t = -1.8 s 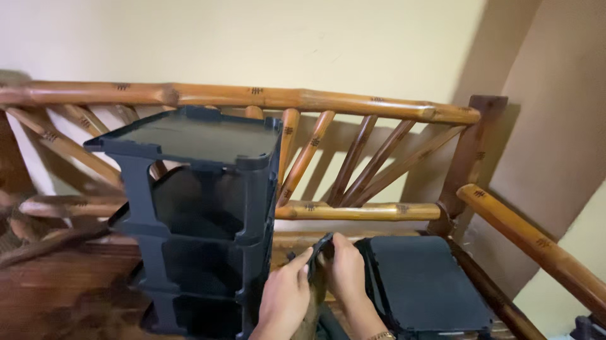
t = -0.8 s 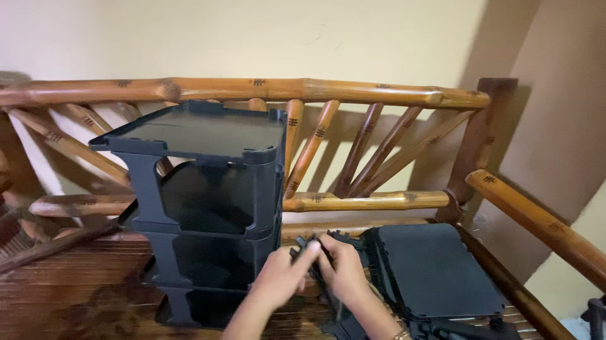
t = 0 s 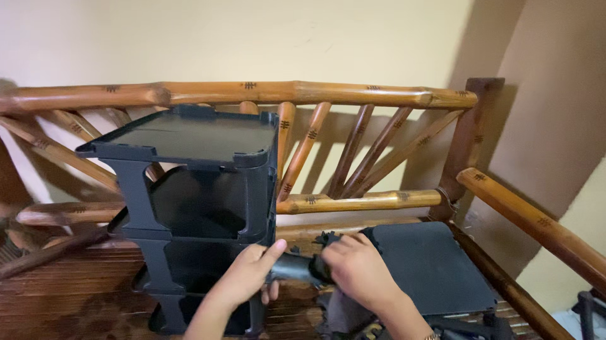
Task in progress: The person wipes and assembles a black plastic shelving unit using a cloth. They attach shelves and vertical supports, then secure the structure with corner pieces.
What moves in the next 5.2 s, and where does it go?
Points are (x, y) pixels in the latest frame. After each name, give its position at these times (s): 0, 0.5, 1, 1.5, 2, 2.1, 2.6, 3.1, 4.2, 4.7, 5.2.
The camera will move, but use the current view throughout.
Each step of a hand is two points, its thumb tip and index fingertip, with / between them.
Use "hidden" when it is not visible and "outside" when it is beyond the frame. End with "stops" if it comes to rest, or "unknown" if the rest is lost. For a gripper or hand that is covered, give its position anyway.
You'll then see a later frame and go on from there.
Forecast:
green and grey cloth: (343, 302) (332, 259) (316, 299) (322, 297) (327, 295) (336, 288) (353, 243) (342, 264) (347, 254) (340, 275) (344, 259)
black plastic corner support: (295, 267) (299, 230) (324, 231) (313, 237) (324, 241) (325, 248) (316, 249) (315, 259) (309, 240) (326, 241) (324, 234)
left hand: (284, 242)/(284, 277) (291, 244)/(289, 237) (309, 268)/(307, 261) (307, 270)/(305, 260) (317, 263)/(319, 254) (320, 274)/(324, 258) (309, 256)/(318, 239) (306, 245)/(314, 269) (289, 232)/(308, 249) (315, 251)/(316, 237) (324, 264)/(317, 223)
right hand: (338, 268)/(335, 261) (345, 240)/(332, 241) (326, 243)/(324, 249) (322, 236)/(321, 242) (346, 227)/(337, 233) (355, 224)/(345, 228) (365, 216)/(353, 216) (348, 231)/(349, 228) (361, 217)/(349, 216) (346, 235)/(354, 235) (360, 216)/(354, 214)

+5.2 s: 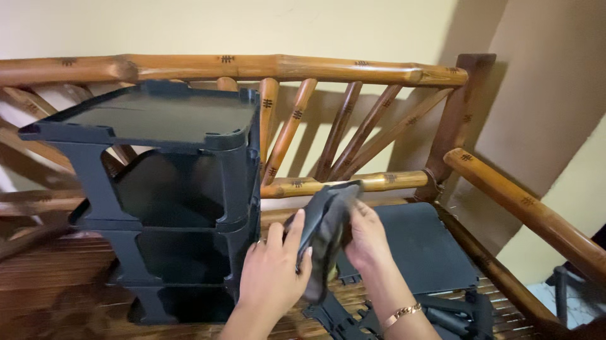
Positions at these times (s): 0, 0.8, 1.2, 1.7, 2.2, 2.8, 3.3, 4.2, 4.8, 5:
green and grey cloth: (329, 244) (330, 247) (329, 251) (321, 250) (324, 256) (307, 251) (305, 258) (300, 265) (286, 289) (287, 285)
black plastic corner support: (308, 219) (300, 226) (304, 235) (286, 225) (287, 228) (270, 212) (283, 227) (282, 214) (273, 219) (263, 216)
left hand: (307, 251)/(300, 208) (296, 252)/(285, 232) (296, 262)/(285, 220) (274, 234)/(283, 236) (282, 241)/(280, 252) (269, 225)/(265, 225) (268, 224)/(285, 236) (277, 227)/(282, 215) (271, 225)/(279, 224) (271, 230)/(277, 219)
right hand: (346, 199)/(340, 197) (341, 200)/(337, 196) (337, 204)/(328, 207) (334, 210)/(326, 206) (331, 208)/(323, 218) (341, 200)/(337, 207) (304, 227)/(304, 207) (289, 242)/(304, 213) (302, 223)/(289, 230) (301, 224)/(292, 236)

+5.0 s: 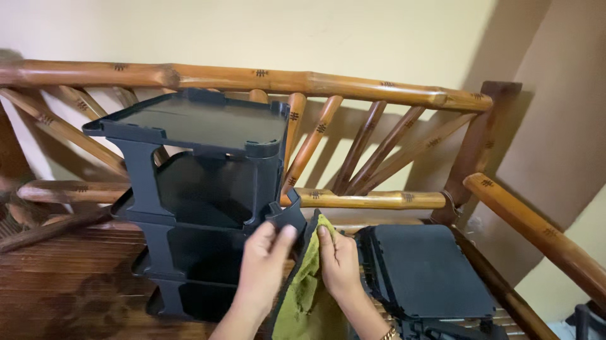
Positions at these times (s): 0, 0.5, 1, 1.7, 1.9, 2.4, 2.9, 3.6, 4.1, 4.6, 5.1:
black plastic shelving unit: (199, 206) (199, 206) (199, 206) (199, 206) (199, 206) (199, 206) (181, 215) (202, 221) (203, 219) (210, 216) (219, 209)
green and grey cloth: (305, 288) (325, 278) (305, 269) hidden hidden hidden hidden hidden hidden hidden hidden
black plastic corner support: (289, 219) (302, 231) (282, 218) (262, 199) (246, 193) (296, 186) (334, 152) (191, 99) (180, 113) (180, 113) (160, 105)
left hand: (296, 233)/(301, 223) (308, 242)/(302, 221) (287, 218)/(280, 185) (239, 174)/(278, 191) (225, 174)/(253, 161) (300, 210)/(258, 171) (250, 197)/(245, 202) (185, 211)/(212, 220) (183, 206)/(212, 225) (186, 210)/(215, 224) (167, 198)/(207, 227)
right hand: (322, 230)/(312, 241) (352, 218)/(332, 226) (315, 243)/(302, 244) (291, 236)/(284, 230) (287, 233)/(285, 225) (302, 217)/(307, 197) (323, 162)/(328, 125) (163, 87)/(174, 37) (151, 111)/(164, 69) (145, 70)/(148, 99) (120, 62)/(130, 95)

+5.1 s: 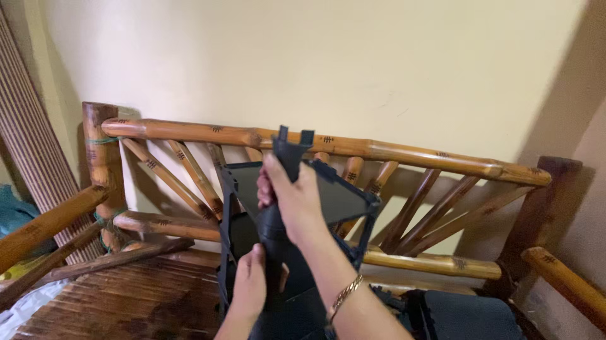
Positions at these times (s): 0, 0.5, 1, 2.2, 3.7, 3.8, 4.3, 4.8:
black plastic corner support: (282, 184) (267, 179) (267, 181) (235, 164) (243, 166) stops
left hand: (257, 244)/(281, 271) (250, 240)/(273, 263) (249, 239)/(271, 261) (250, 199)/(226, 181) (342, 239)/(339, 206) (342, 240)/(339, 207) (339, 239)/(334, 207) (336, 240)/(331, 209)
right hand: (268, 159)/(266, 177) (273, 145)/(257, 167) (271, 151)/(255, 170) (345, 239)/(354, 208) outside outside outside outside

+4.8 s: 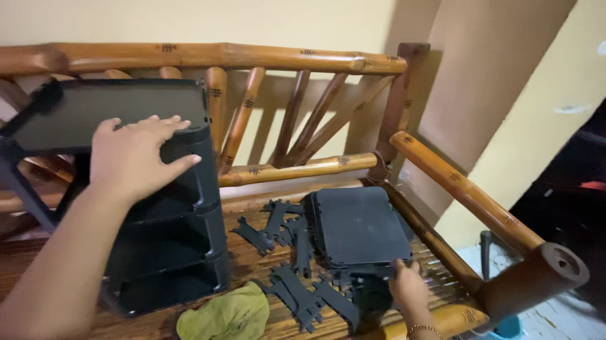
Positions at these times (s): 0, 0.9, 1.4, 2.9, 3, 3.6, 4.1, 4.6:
black plastic shelving unit: (137, 198) (115, 196) stops
green and grey cloth: (225, 315) (225, 315) (277, 232) (289, 226) (289, 222) (272, 231) (277, 230) (279, 220)
black plastic corner support: (396, 279) (253, 210) (238, 197) (278, 203) (281, 199) (269, 174) (279, 177) (257, 160)
left hand: (195, 163)/(182, 128) (249, 222)/(249, 228) (218, 199)/(239, 213) (269, 216)/(276, 195) (277, 217)/(277, 195) (245, 182)/(263, 170) (240, 197)/(275, 196) (246, 168)/(266, 164)
right hand: (389, 278)/(395, 263) (281, 247)/(284, 248) (292, 220)/(293, 216) (289, 210)/(296, 188) (291, 207)/(302, 184) (263, 230)/(267, 207) (275, 235)/(285, 194) (275, 230)/(274, 214)

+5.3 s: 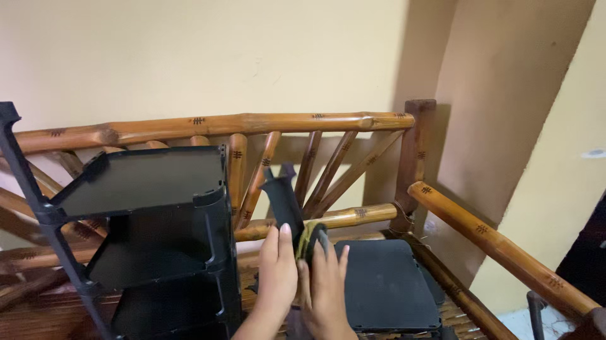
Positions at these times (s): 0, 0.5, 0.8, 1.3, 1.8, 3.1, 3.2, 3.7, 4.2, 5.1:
green and grey cloth: (307, 264) (295, 289) (303, 283) (294, 289) (300, 288) (289, 293) (288, 294) (290, 295) (283, 303) (294, 289)
black plastic corner support: (285, 210) (288, 214) (267, 210) (280, 211) (292, 219) (282, 218) (282, 215) (281, 213) (283, 208) (259, 210)
left hand: (284, 230)/(289, 234) (289, 222)/(293, 231) (272, 211)/(280, 209) (284, 214)/(285, 209) (297, 222)/(293, 227) (289, 222)/(278, 232) (289, 222)/(278, 232) (287, 215)/(281, 219) (295, 214)/(293, 213) (255, 204)/(271, 201)
right hand: (301, 262)/(310, 238) (305, 254)/(305, 259) (334, 246)/(315, 240) (300, 260)/(294, 254) (310, 258)/(318, 246) (300, 261)/(302, 258) (298, 259)/(301, 261) (305, 254)/(305, 258) (301, 259)/(292, 256) (307, 260)/(308, 253)

